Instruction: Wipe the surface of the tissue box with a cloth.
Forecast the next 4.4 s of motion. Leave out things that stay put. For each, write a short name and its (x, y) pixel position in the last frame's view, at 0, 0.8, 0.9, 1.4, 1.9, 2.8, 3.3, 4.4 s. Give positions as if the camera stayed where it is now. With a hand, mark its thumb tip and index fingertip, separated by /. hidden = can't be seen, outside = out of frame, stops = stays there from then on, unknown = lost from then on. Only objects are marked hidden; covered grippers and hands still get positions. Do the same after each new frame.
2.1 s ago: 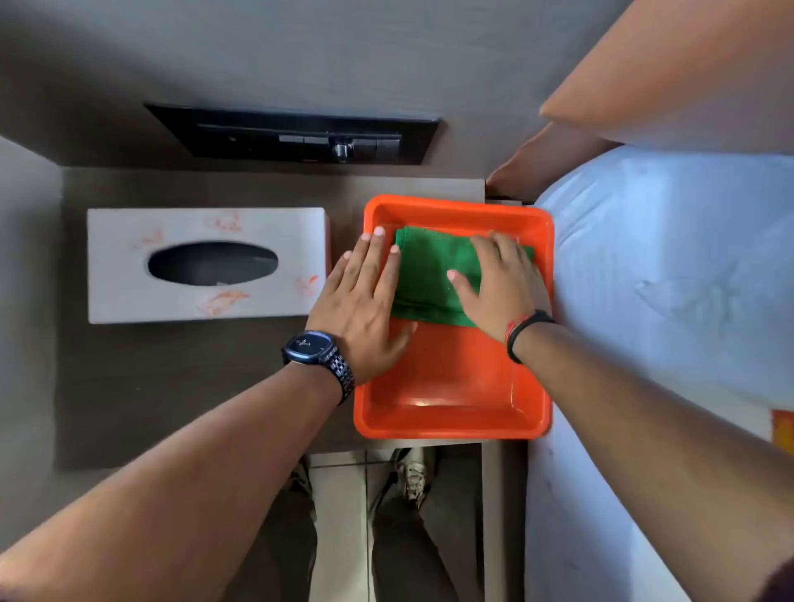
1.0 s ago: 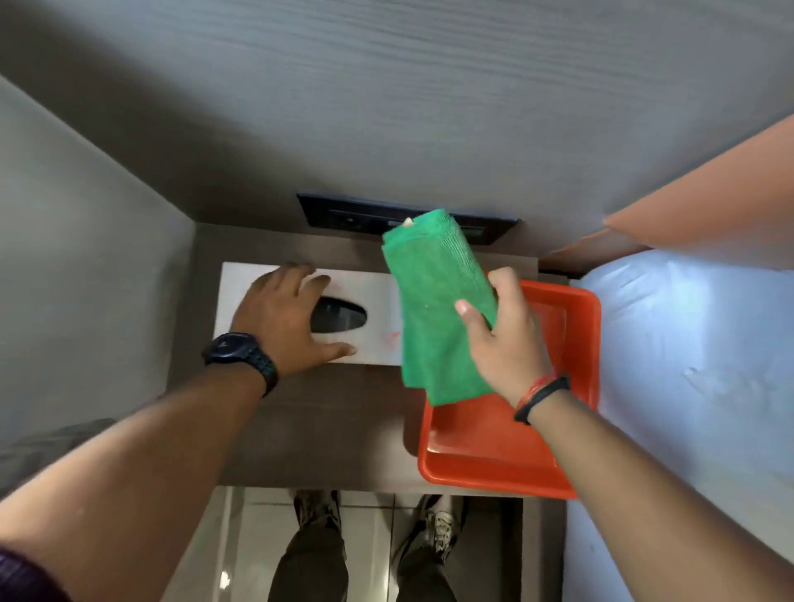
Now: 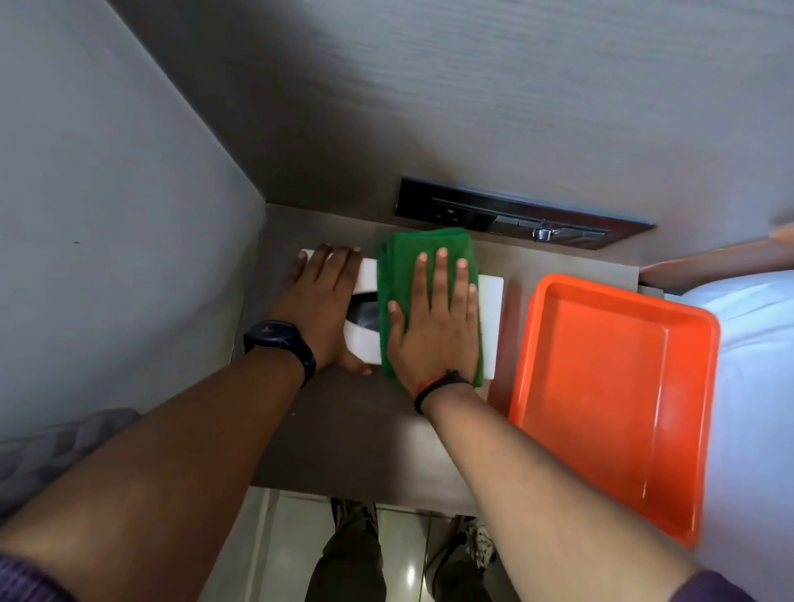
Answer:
green cloth: (428, 304) (422, 303) (411, 306) (438, 311) (413, 317) (350, 306) (356, 318) (331, 319)
left hand: (365, 373)/(351, 255) (365, 372)/(351, 254) (367, 371)/(352, 255) (366, 375)/(353, 256) (410, 310)/(384, 226) (368, 288)/(341, 237) (387, 303)/(368, 249) (348, 304)/(323, 252)
right hand: (402, 305)/(429, 261) (396, 304)/(419, 260) (387, 318)/(401, 272) (418, 314)/(445, 271) (482, 298)/(494, 268) stops

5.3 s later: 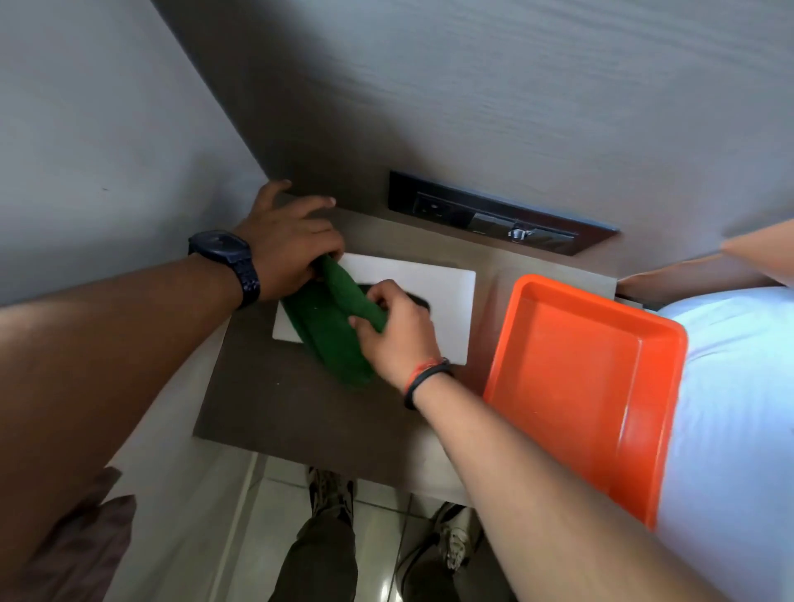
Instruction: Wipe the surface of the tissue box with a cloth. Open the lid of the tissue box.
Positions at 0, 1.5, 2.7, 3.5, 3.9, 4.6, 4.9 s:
green cloth: (335, 317) (588, 358) stops
white tissue box lid: (387, 302) (387, 302) (384, 290) (378, 284) (363, 354) (348, 390) (338, 385)
left hand: (306, 265)/(325, 254) (429, 270)/(400, 250) (342, 274)/(317, 253) (332, 268)/(302, 246) (305, 345)/(268, 312) (318, 367)/(272, 313) (426, 355)/(385, 299)
right hand: (355, 319)/(366, 310) (497, 320)/(517, 308) (427, 298)/(449, 291) (424, 289)/(458, 289) (416, 373)/(463, 352) (395, 383)/(445, 375) (507, 383)/(567, 337)

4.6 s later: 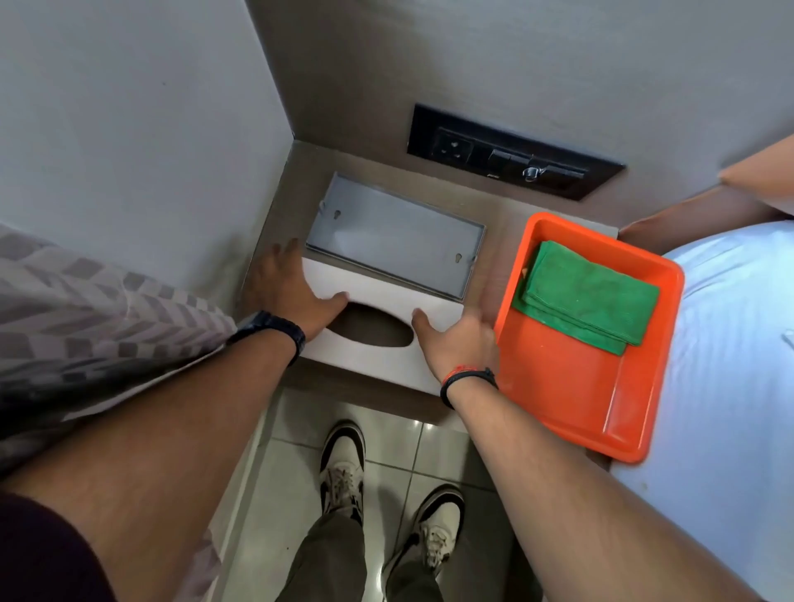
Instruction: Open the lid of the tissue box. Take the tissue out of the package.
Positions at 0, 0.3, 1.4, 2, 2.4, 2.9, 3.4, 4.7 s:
left hand: (345, 297)/(300, 246) (457, 267)/(417, 219) outside unknown
right hand: (419, 310)/(464, 307) (534, 286)/(589, 245) outside unknown

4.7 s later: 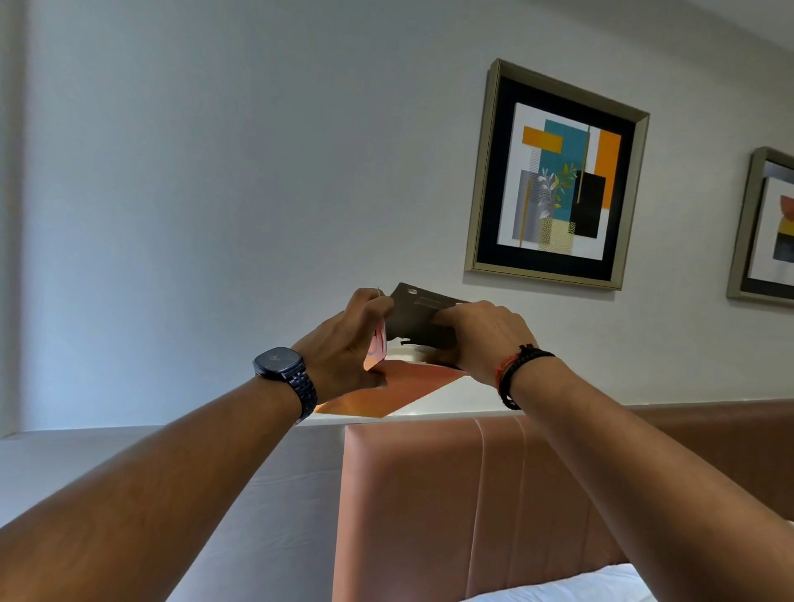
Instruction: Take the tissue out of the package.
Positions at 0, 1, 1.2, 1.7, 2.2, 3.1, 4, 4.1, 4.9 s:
orange cardboard tissue package: (399, 357) (402, 347) (404, 349) (401, 343) (405, 345) (395, 354) (408, 346) (430, 390) outside
stack of white tissues: (403, 353) (397, 350) (396, 344) (392, 331) (406, 327) (411, 307) (495, 253) (498, 308) outside
left hand: (384, 381)/(397, 310) (382, 375)/(390, 308) (389, 373)/(393, 307) (386, 366)/(391, 301) (392, 365)/(405, 287) (389, 361)/(386, 251) (389, 346)/(326, 347) (407, 389)/(352, 391) outside
right hand: (426, 345)/(424, 317) (414, 355)/(400, 331) (408, 347)/(407, 345) (415, 337)/(397, 329) (402, 334)/(396, 295) (426, 314)/(401, 292) (548, 267)/(552, 241) (547, 321)/(552, 297) outside

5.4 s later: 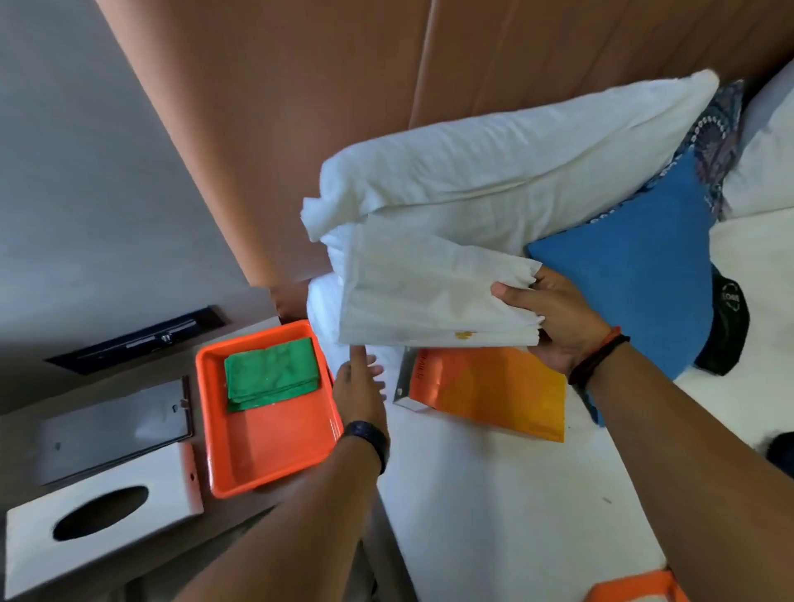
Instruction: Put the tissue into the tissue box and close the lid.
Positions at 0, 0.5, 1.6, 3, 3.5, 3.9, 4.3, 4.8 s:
white tissue box lid: (102, 513) (102, 513) (102, 513) (102, 513) (103, 511) (90, 491) (83, 413) (99, 419)
stack of white tissues: (437, 292) (244, 305) (128, 423) (123, 422) (113, 420) stops
left hand: (357, 343)/(374, 353) (95, 286)/(214, 295) (97, 422)/(85, 431) (117, 449)/(104, 402) (71, 488)/(12, 516) (60, 482)/(3, 500) (42, 409)/(11, 415) (57, 420)/(29, 423)
right hand: (484, 287)/(473, 260) (296, 271)/(291, 252) (155, 403)/(174, 394) (131, 426)/(135, 407) (135, 463)/(178, 441) (131, 474)/(173, 448) (126, 395)/(165, 379) (136, 399)/(176, 381)

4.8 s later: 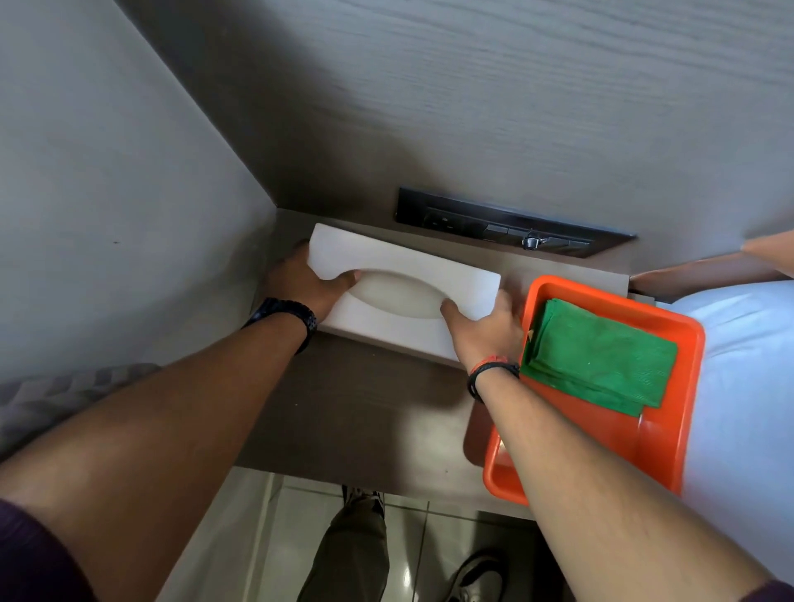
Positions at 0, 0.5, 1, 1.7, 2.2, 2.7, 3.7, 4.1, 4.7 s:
left hand: (359, 267)/(319, 243) (353, 271)/(319, 247) (354, 277)/(320, 247) (349, 281)/(316, 252) (351, 273)/(314, 247) (354, 330)/(324, 230) (343, 287)/(324, 281) (366, 328)/(343, 243) (366, 327)/(347, 246)
right hand: (448, 297)/(489, 295) (444, 295)/(482, 292) (444, 294)/(477, 289) (443, 295)/(487, 289) (445, 296)/(491, 294) (432, 304)/(496, 288) (438, 305)/(478, 301) (415, 296)/(437, 281) (397, 300)/(394, 308)

